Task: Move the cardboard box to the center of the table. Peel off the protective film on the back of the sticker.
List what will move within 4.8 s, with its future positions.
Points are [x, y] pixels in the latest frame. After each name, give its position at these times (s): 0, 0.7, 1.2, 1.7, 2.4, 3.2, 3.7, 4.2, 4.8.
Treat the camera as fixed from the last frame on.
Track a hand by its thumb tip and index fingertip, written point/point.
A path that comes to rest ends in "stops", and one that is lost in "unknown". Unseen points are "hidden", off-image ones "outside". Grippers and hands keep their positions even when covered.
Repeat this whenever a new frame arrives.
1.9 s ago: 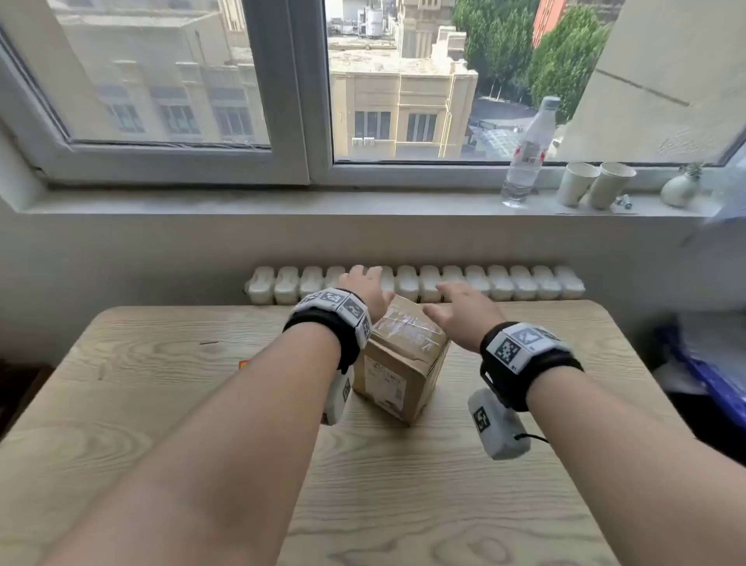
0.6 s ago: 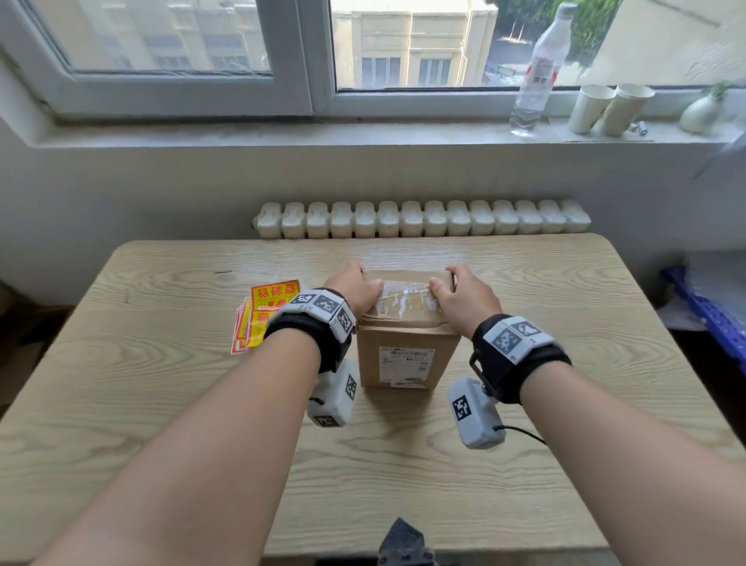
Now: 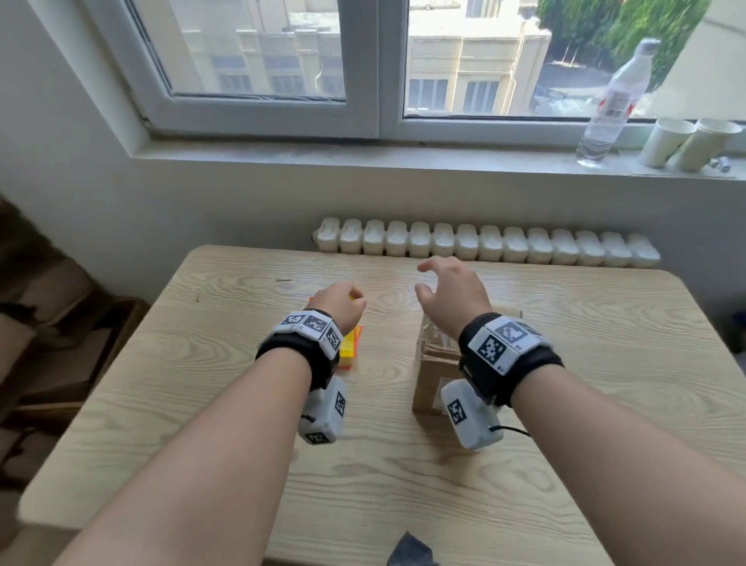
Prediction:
yellow and red fragile sticker: [349, 347] [317, 328] [318, 330] [292, 326] [319, 317] [304, 329] [315, 325] [319, 321] [336, 306]
left hand: [362, 298]/[361, 297] [312, 330]/[311, 317] [315, 315]/[317, 317] [301, 314]/[297, 302] [305, 309]/[300, 307] [318, 299]/[320, 291] [324, 297]/[328, 291] [336, 293]/[330, 286] [317, 299]/[323, 291]
right hand: [419, 281]/[419, 263] [337, 347]/[338, 341] [340, 349]/[340, 344] [311, 323]/[311, 297] [355, 287]/[350, 281] [330, 298]/[322, 304] [332, 290]/[329, 301] [336, 290]/[331, 302] [362, 286]/[357, 293]

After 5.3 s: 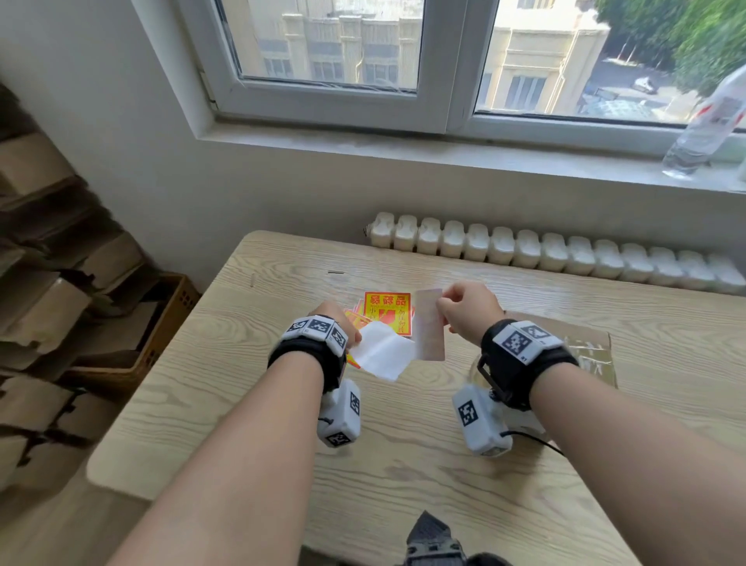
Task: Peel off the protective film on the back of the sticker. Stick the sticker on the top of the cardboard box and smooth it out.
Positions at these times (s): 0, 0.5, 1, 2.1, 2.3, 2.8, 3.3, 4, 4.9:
yellow and red fragile sticker: [429, 324] [436, 317] [441, 313] [577, 332] [565, 344] [561, 344] [559, 348] [557, 346] [544, 354]
white sticker backing film: [382, 350] [370, 422] stops
left hand: [357, 344]/[361, 340] [371, 356]/[365, 353] [417, 290]/[411, 298] [548, 348]/[540, 319] [539, 354]/[533, 325] [533, 361]/[528, 333] [555, 372]/[529, 335] [544, 358]/[497, 303] [546, 310]/[500, 326]
right hand: [441, 302]/[437, 309] [450, 298]/[438, 302] [435, 303]/[432, 310] [604, 368]/[604, 343] [595, 374]/[594, 348] [583, 378]/[586, 351] [570, 383]/[582, 355] [575, 373]/[602, 334] [576, 322]/[582, 353]

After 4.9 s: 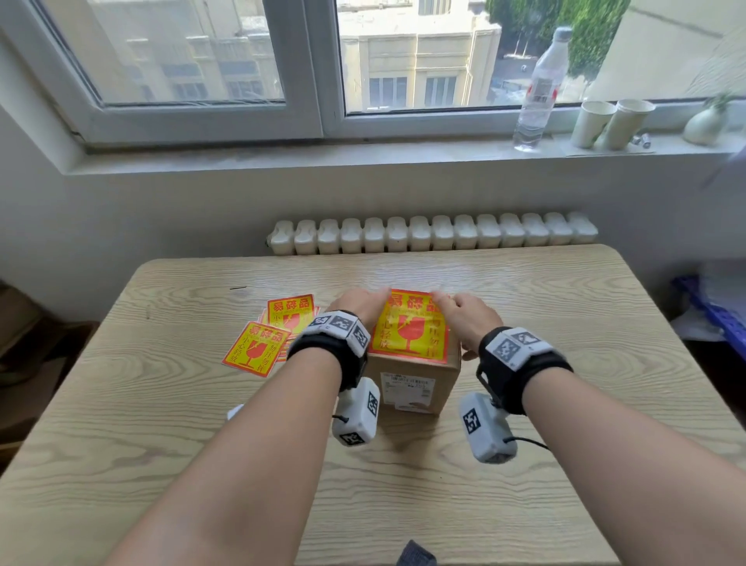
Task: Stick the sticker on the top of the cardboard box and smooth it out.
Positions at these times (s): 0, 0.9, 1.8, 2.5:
brown cardboard box: [413, 359] [413, 359] [419, 299] [409, 258]
yellow and red fragile sticker: [411, 324] [408, 334] [419, 269] [412, 238]
left hand: [402, 284]/[378, 307] [395, 305]/[383, 311] [400, 271]/[385, 274] [388, 233]/[373, 234]
right hand: [430, 290]/[442, 317] [420, 301]/[421, 300] [439, 265]/[454, 267] [427, 230]/[444, 240]

